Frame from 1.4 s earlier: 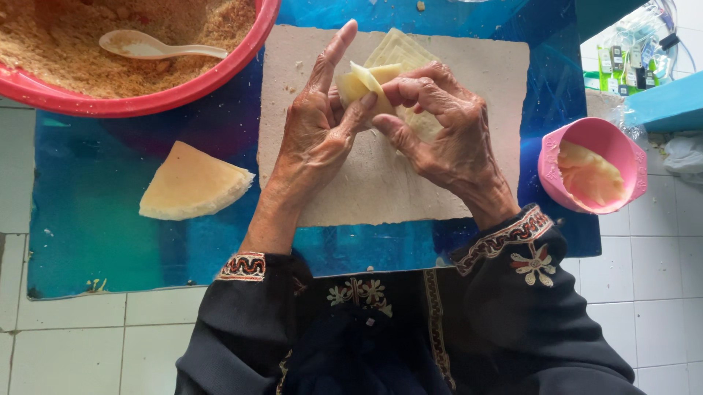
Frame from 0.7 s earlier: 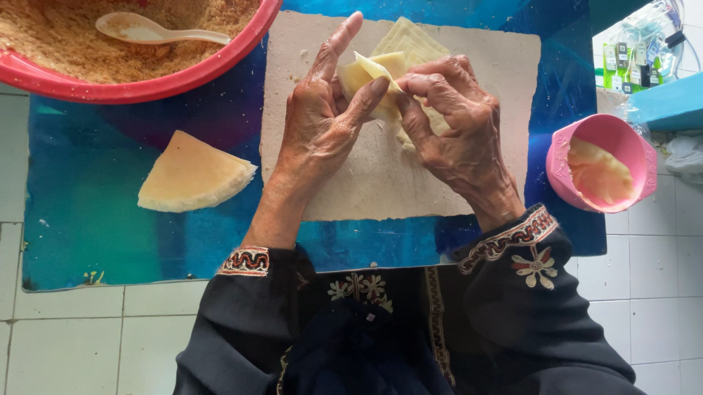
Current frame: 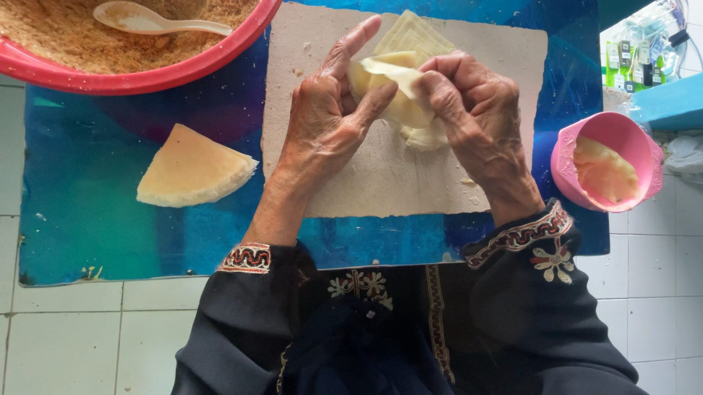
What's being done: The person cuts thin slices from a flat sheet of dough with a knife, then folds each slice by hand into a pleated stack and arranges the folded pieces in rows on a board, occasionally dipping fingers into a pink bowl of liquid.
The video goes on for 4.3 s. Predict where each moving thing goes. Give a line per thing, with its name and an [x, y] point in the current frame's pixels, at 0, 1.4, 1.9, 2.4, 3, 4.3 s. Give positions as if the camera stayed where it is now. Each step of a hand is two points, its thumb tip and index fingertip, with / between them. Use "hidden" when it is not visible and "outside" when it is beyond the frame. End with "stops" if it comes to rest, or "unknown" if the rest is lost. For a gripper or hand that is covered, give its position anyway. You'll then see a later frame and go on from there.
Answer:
thin pale dough wrapper: [404, 90] [452, 114] [438, 122] [438, 124] [448, 132] [448, 132]
left hand: [399, 90]/[374, 15] [373, 71]/[356, 21] [372, 72]/[356, 21] [370, 73]/[353, 22] [369, 101]/[362, 14] [372, 75]/[351, 14]
right hand: [418, 85]/[413, 75] [462, 105]/[471, 100] [449, 129]/[457, 120] [443, 145]/[448, 133] [409, 125]/[416, 102] [473, 89]/[482, 81]

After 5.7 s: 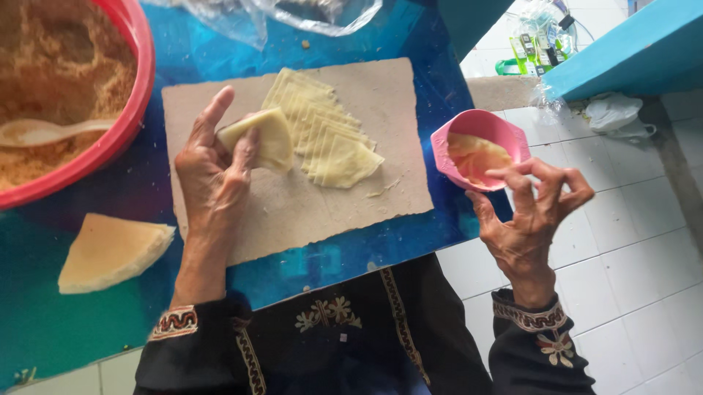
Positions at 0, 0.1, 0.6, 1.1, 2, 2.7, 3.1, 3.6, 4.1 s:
pink plastic bowl: [480, 150] [483, 148] [437, 50] [397, 23] stops
small stack of thin dough wrappers: [261, 138] [252, 140] [220, 157] [244, 155] [264, 161] [254, 164] [254, 165] [254, 164] [252, 158]
thin pale dough wrapper: hidden hidden hidden hidden [291, 127] [342, 111] [344, 164] [346, 166] [355, 164]
left hand: [257, 133]/[227, 89] [245, 135]/[216, 93] [226, 181]/[178, 122] [250, 180]/[192, 114] [257, 170]/[206, 114] [255, 175]/[209, 121] [255, 176]/[209, 123] [258, 182]/[209, 118] [264, 177]/[208, 109]
right hand: [469, 191]/[492, 175] [469, 188]/[485, 180] [433, 84]/[436, 80] [305, 142]/[299, 126] [315, 104]/[298, 105] [354, 127]/[359, 116] [360, 174]/[356, 163] [359, 185]/[353, 167] [272, 193]/[269, 167]

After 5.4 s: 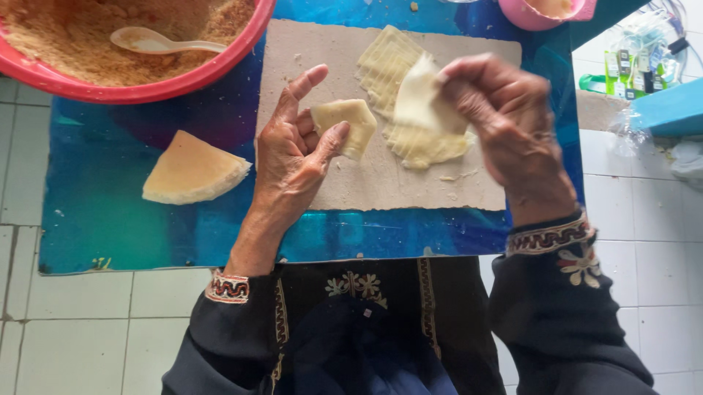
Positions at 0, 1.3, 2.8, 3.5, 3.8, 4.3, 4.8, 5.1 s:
small stack of thin dough wrappers: [347, 125] [343, 128] [347, 109] [346, 112] [347, 109] [347, 126] stops
thin pale dough wrapper: [424, 99] [438, 152] [454, 152] [454, 152] [454, 152] [454, 152] hidden hidden
thin pale dough wrapper: hidden hidden hidden [360, 129] [357, 125] [517, 112] [444, 154] [437, 160]
left hand: [348, 127]/[320, 67] [344, 129]/[318, 72] [347, 133]/[319, 61] [362, 133]/[321, 56] [353, 126]/[321, 57] [342, 125]/[318, 62] stops
right hand: [445, 91]/[438, 83] [434, 177]/[438, 166] [354, 136]/[358, 121] [371, 121]/[367, 120] [360, 130]/[367, 117] [543, 101]/[539, 90] [449, 167]/[451, 163] [443, 180]/[439, 172]

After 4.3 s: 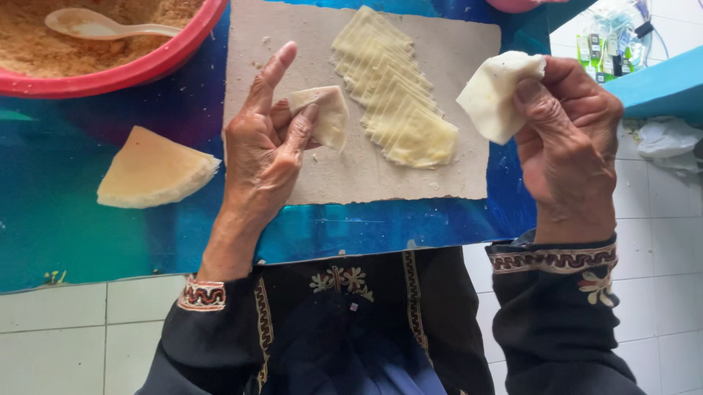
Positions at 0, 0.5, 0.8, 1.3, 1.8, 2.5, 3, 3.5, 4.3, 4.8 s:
small stack of thin dough wrappers: [322, 114] [321, 119] [322, 119] [324, 120] [324, 128] [323, 122] [326, 104] [345, 131] [386, 154] [422, 143]
thin pale dough wrapper: [497, 95] [423, 141] [417, 147] [421, 152] [421, 152] [421, 152] [421, 152] [421, 152] hidden hidden
left hand: [316, 113]/[287, 45] [311, 117]/[283, 49] [312, 116]/[284, 50] [313, 118]/[288, 51] [311, 119]/[290, 55] [317, 127]/[292, 47] [315, 131]/[293, 40] [335, 126]/[324, 73] [335, 128]/[327, 81] [336, 143]/[327, 97]
right hand: [522, 83]/[517, 72] [429, 155]/[431, 150] [423, 168]/[419, 160] [431, 169]/[443, 139] [435, 149]/[450, 142] [439, 140]/[452, 120] [340, 130]/[340, 110] [360, 135]/[350, 128] [402, 141]/[382, 145] [430, 154]/[428, 144]

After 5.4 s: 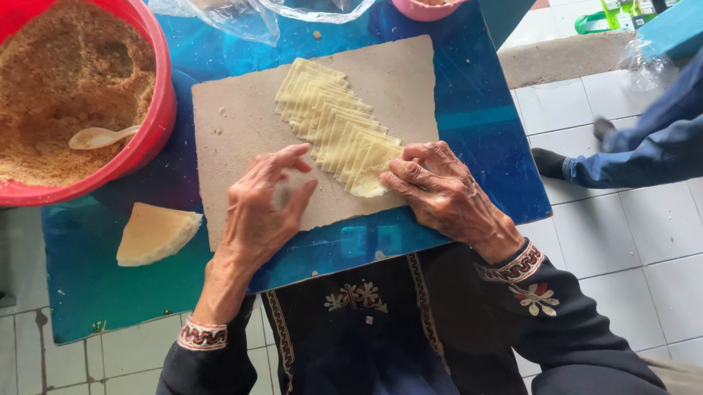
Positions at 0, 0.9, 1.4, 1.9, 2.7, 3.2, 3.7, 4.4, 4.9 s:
pink plastic bowl: [428, 7] [428, 7] [428, 7] [439, 30] [285, 131] [289, 137] [294, 140] [290, 136] [255, 127]
left hand: [314, 183]/[305, 144] [366, 189]/[341, 120] [366, 190]/[343, 123] [347, 157]/[318, 103] [246, 137]/[267, 92] [265, 152]/[270, 88] [283, 159]/[273, 90] [293, 161]/[260, 89] [211, 145]/[194, 121]
right hand: [406, 191]/[384, 175] [398, 155]/[392, 137] outside [494, 37]/[488, 57] [351, 142]/[317, 122] [357, 149]/[312, 131] [359, 172]/[317, 156] [352, 170]/[327, 159] [424, 160]/[422, 136]

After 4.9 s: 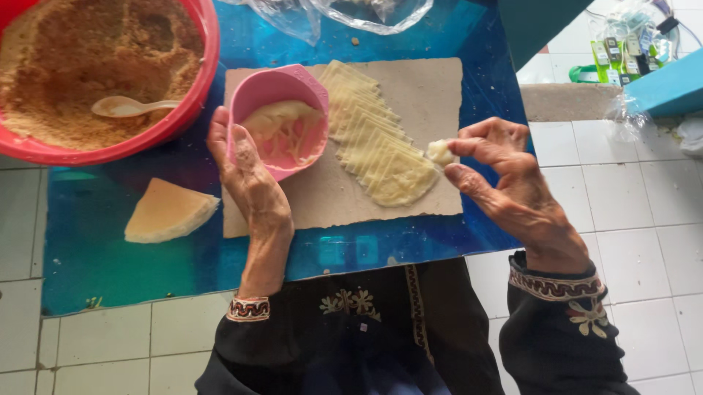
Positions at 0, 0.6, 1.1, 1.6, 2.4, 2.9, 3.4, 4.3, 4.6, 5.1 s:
pink plastic bowl: [278, 122] [259, 120] stops
left hand: [233, 133]/[217, 108] [386, 201]/[376, 181] [385, 195]/[381, 191] [385, 195]/[382, 188] [379, 163]/[346, 111] stops
right hand: [442, 177]/[441, 154] [408, 193]/[413, 175] [383, 169]/[399, 138] [364, 138]/[386, 104] [352, 111]/[376, 76] [339, 79]/[364, 60] [343, 61]/[349, 54] [356, 66]/[357, 58] [341, 65]/[354, 53] [346, 64]/[359, 52]

